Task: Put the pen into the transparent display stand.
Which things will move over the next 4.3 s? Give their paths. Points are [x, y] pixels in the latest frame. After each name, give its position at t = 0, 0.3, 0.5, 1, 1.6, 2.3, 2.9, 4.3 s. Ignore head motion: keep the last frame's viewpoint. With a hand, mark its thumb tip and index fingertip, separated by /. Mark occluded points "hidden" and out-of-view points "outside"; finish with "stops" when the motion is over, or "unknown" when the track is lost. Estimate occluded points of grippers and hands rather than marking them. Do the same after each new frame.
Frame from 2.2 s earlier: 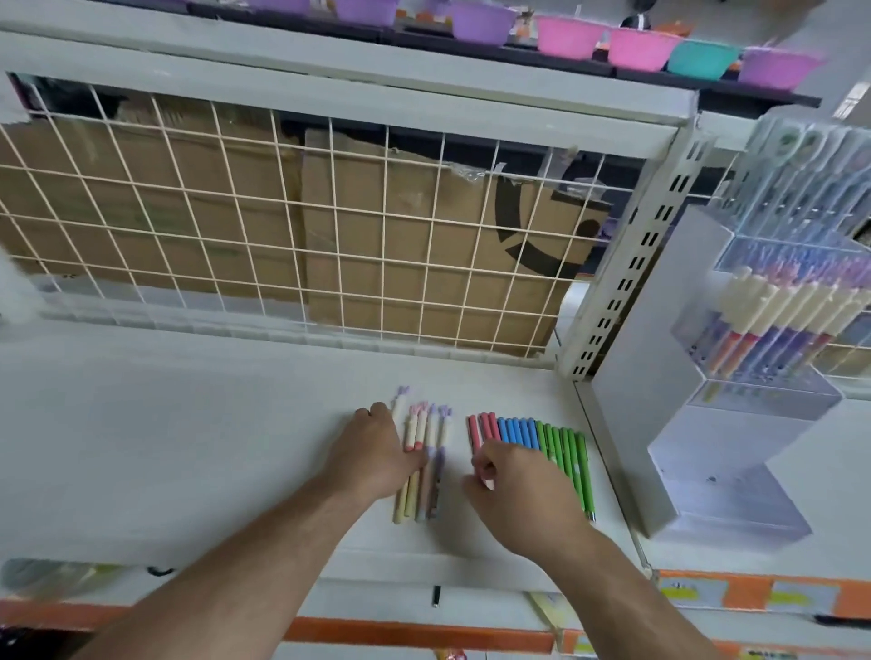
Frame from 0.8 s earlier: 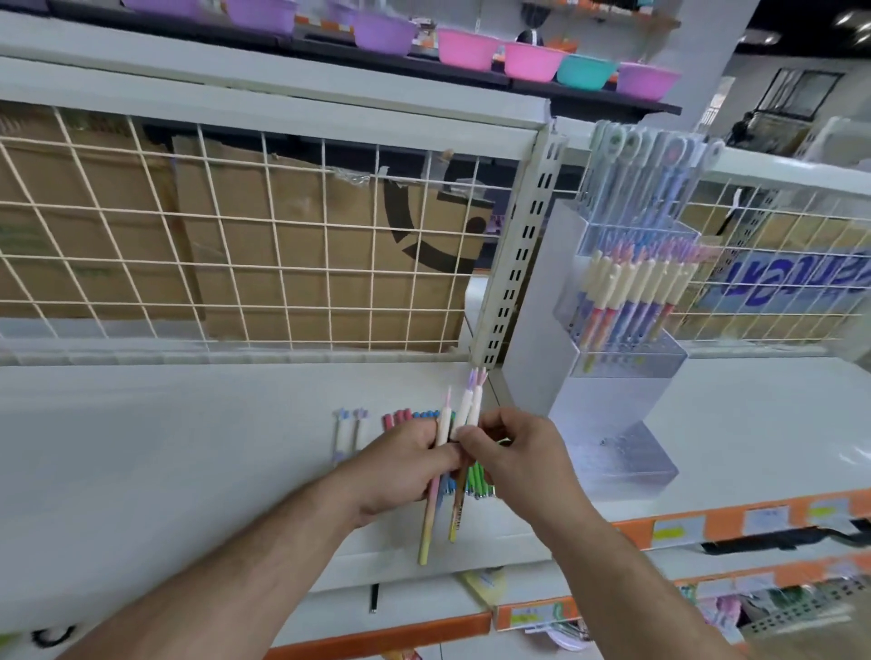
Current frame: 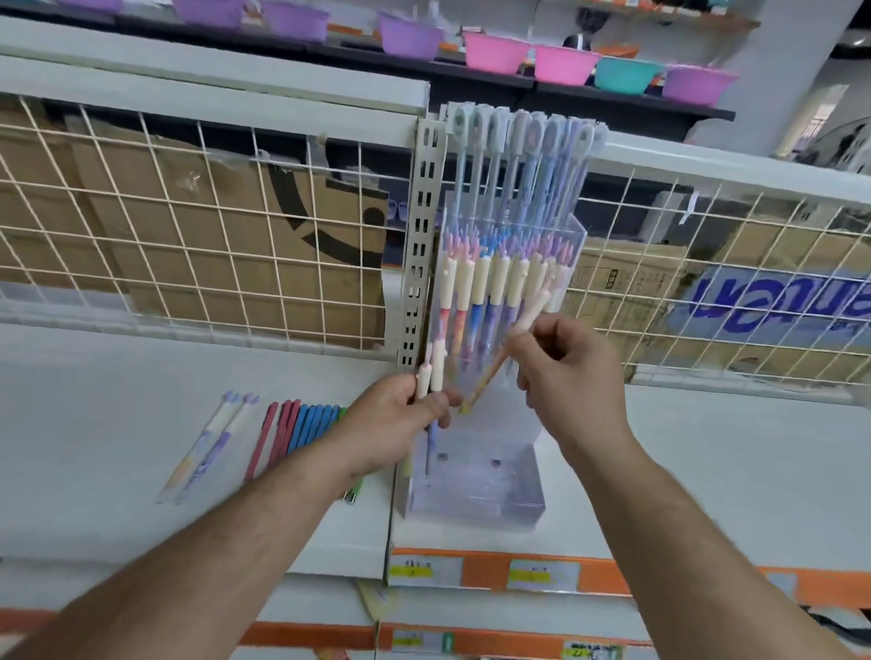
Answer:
cream pen with pink-orange barrel: [508, 347] [512, 294] [505, 292] [507, 299] hidden hidden hidden hidden
cream pen with purple-blue barrel: [435, 395] [432, 384] [430, 390] [425, 393] [473, 358] [504, 314] hidden hidden
cream pen with pink-yellow barrel: [418, 408] [416, 397] [413, 402] [409, 406] [425, 408] [416, 394] [446, 418] [524, 313]
left hand: [442, 390]/[452, 411] [435, 376]/[450, 387] [434, 385]/[450, 392] [434, 390]/[450, 396] [458, 398]/[468, 407] [429, 395]/[446, 396] [455, 416]/[470, 419] [427, 408]/[441, 409]
right hand: [511, 331]/[519, 352] [516, 275]/[517, 296] [508, 270]/[510, 289] [475, 334]/[492, 364] [468, 355]/[478, 369] [507, 310]/[507, 320] [454, 393]/[464, 402] [510, 319]/[528, 346]

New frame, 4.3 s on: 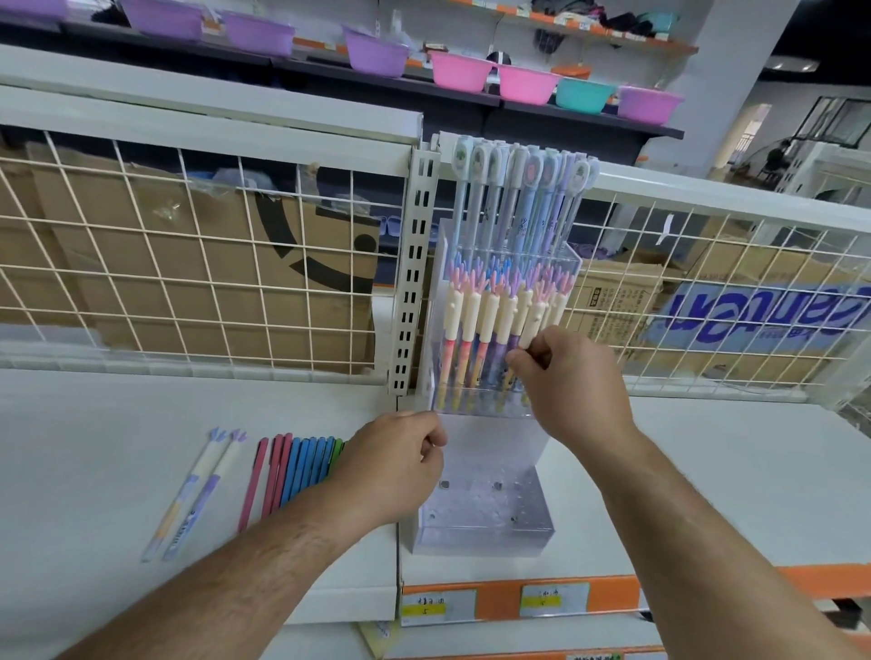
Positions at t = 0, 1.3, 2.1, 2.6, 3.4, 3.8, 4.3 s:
cream pen with purple top: [205, 494] [207, 450] [220, 451] [356, 419] [614, 324] [586, 324] [539, 363]
cream pen with blue top: [182, 494] hidden [201, 461] [332, 449] [514, 445] [505, 443] [507, 452]
left hand: [433, 439]/[447, 439] [213, 472]/[201, 451] [224, 443]/[204, 467] [354, 429]/[353, 435] [511, 436]/[521, 429] [504, 434]/[514, 427] [509, 440]/[517, 438]
right hand: [513, 347]/[533, 373] [249, 478]/[262, 467] [268, 479]/[279, 467] [356, 423]/[358, 440] [594, 324]/[597, 339] [568, 317]/[576, 330] [533, 364]/[542, 380]

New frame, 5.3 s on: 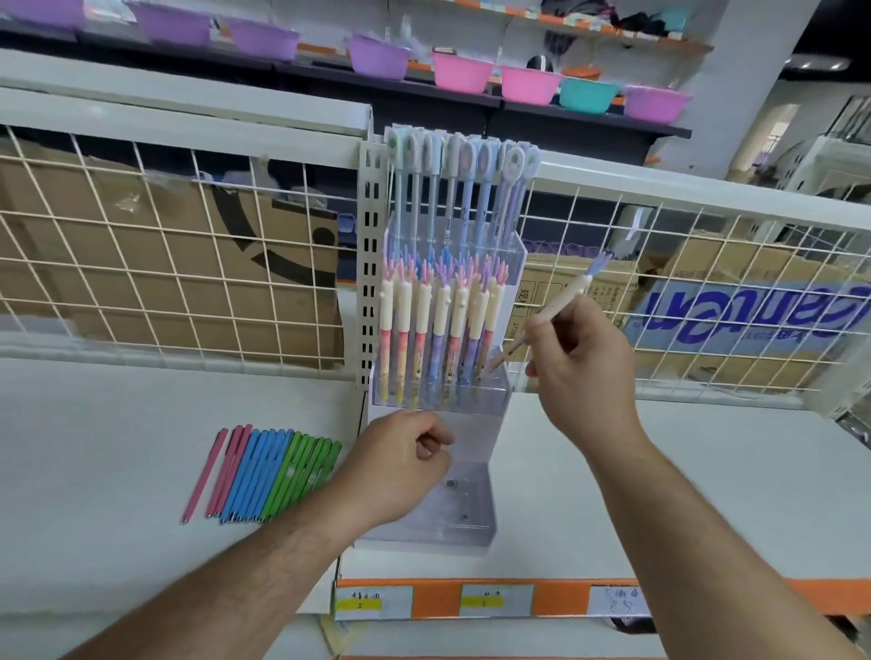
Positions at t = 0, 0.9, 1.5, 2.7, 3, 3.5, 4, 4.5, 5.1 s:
cream pen with blue top: [547, 314] [499, 338] [491, 337] [489, 337] [489, 337] hidden hidden hidden hidden
pink pen: [233, 471] [233, 471] [233, 471] [233, 471] [233, 471] [233, 471] [228, 467] [224, 441] [208, 445]
pink pen: [223, 471] [223, 471] [223, 471] [223, 471] [223, 471] [223, 471] [218, 468] [207, 467] [194, 467]
pink pen: [205, 475] [205, 475] [205, 475] [205, 475] [205, 475] [211, 455] [212, 466] [204, 458] [194, 449]
left hand: [445, 449]/[455, 438] [444, 449]/[453, 443] [447, 451]/[456, 446] [395, 460]/[398, 451] [291, 466]/[301, 461] [235, 454]/[206, 453] [229, 462]/[203, 455] [212, 462]/[202, 462] [209, 435]/[213, 453]
right hand: [535, 313]/[535, 329] [491, 338]/[510, 359] [484, 341]/[504, 364] [410, 461]/[413, 438] [310, 477]/[323, 461] [244, 500]/[264, 490] [237, 506]/[256, 498] [231, 520]/[248, 513] [254, 522]/[260, 523]

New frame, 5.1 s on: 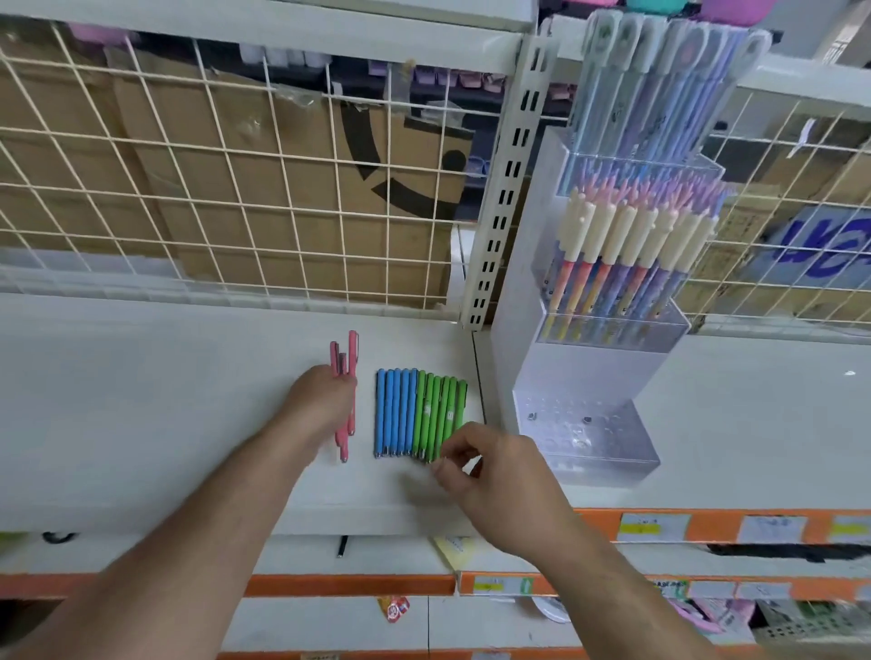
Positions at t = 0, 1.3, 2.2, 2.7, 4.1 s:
pink pen: [352, 384] [570, 376] [563, 379] [550, 392] [579, 402]
pink pen: [343, 406] [493, 416] [490, 426] [492, 429] [560, 434]
pink pen: [336, 388] [472, 388] [465, 396] [465, 399] [518, 416]
left hand: [355, 375]/[357, 391] [482, 382]/[497, 383] [478, 395]/[494, 394] [479, 397]/[492, 397] [528, 411]/[541, 399]
right hand: [437, 456]/[440, 458] [551, 367]/[552, 377] [542, 370]/[548, 384] [540, 392]/[538, 398] [525, 427]/[531, 413]

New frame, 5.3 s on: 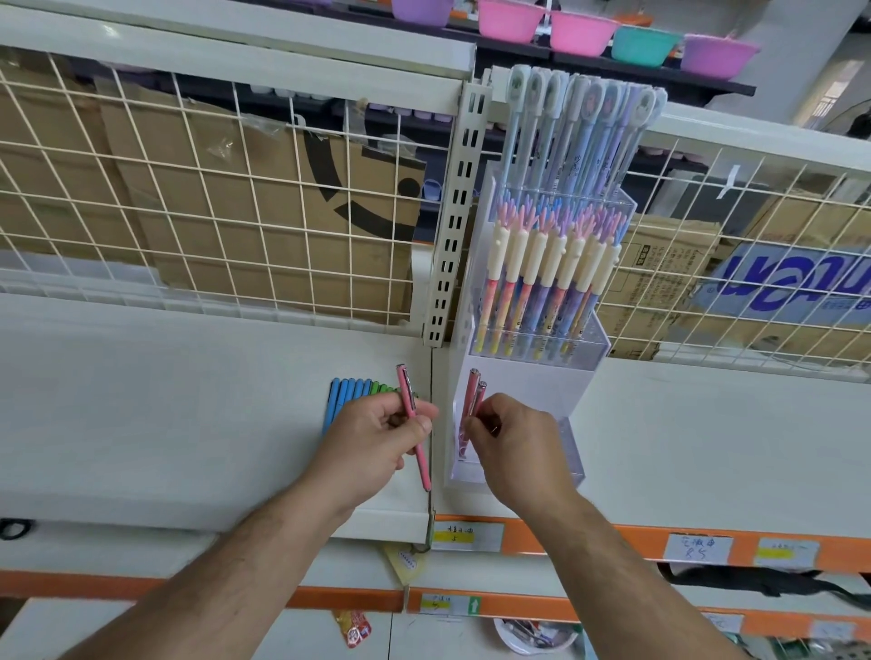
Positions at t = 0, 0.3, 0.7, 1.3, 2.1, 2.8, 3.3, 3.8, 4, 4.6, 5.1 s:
pink pen: [414, 427] [417, 429] [450, 422] [488, 412] [475, 434] stops
blue pen: hidden hidden hidden [344, 403] [344, 403] [344, 403] [344, 403] [344, 403] [336, 412] [307, 420] [324, 386]
blue pen: hidden hidden hidden [338, 403] [338, 403] [338, 403] [338, 403] [333, 412] [331, 409] [322, 410] [311, 412]
left hand: [422, 415]/[437, 409] [427, 417]/[443, 414] [462, 414]/[477, 414] [426, 420]/[433, 406] [423, 432]/[427, 415] [414, 430]/[419, 414] [337, 437]/[336, 428] [349, 421]/[312, 409] [329, 419]/[310, 411] [300, 431]/[299, 437] [329, 401]/[332, 421]
right hand: [470, 411]/[473, 425] [468, 419]/[475, 430] [440, 434]/[459, 444] [485, 423]/[482, 427] [473, 435]/[472, 449] [446, 462]/[466, 484] [347, 454]/[360, 449] [359, 446]/[367, 438] [356, 447]/[365, 443] [351, 461]/[361, 461] [345, 407]/[342, 431]

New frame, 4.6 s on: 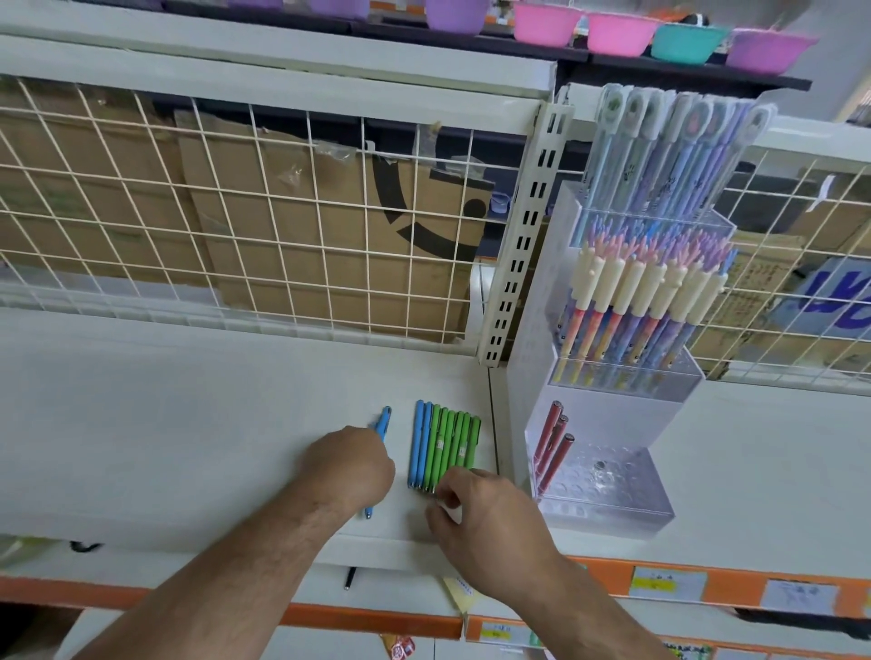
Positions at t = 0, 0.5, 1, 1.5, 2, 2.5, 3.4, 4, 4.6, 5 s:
blue pen: [378, 449] [406, 420] [460, 461] [555, 495] [648, 452] [596, 425] [567, 441] stops
blue pen: [394, 440] [390, 446] [432, 476] [510, 486] [533, 511] [528, 505] [513, 490] [532, 507] [605, 467] [597, 437]
blue pen: hidden hidden [434, 451] [500, 464] [515, 487] [512, 477] [503, 465] [513, 484] [526, 481] [512, 483]
left hand: [367, 458]/[366, 464] [405, 433]/[410, 454] [445, 456]/[463, 466] [518, 464]/[529, 473] [530, 488]/[533, 505] [526, 478]/[528, 491] [514, 471]/[519, 482] [532, 489]/[538, 493] [536, 476]/[563, 489] [524, 479]/[541, 475]
right hand: [429, 496]/[437, 494] [424, 441]/[421, 466] [460, 449]/[459, 455] [543, 472]/[550, 490] [634, 436]/[636, 446] [583, 412]/[588, 420] [563, 439]/[575, 452] [585, 467]/[594, 474] [592, 476]/[596, 465] [592, 436]/[588, 446]

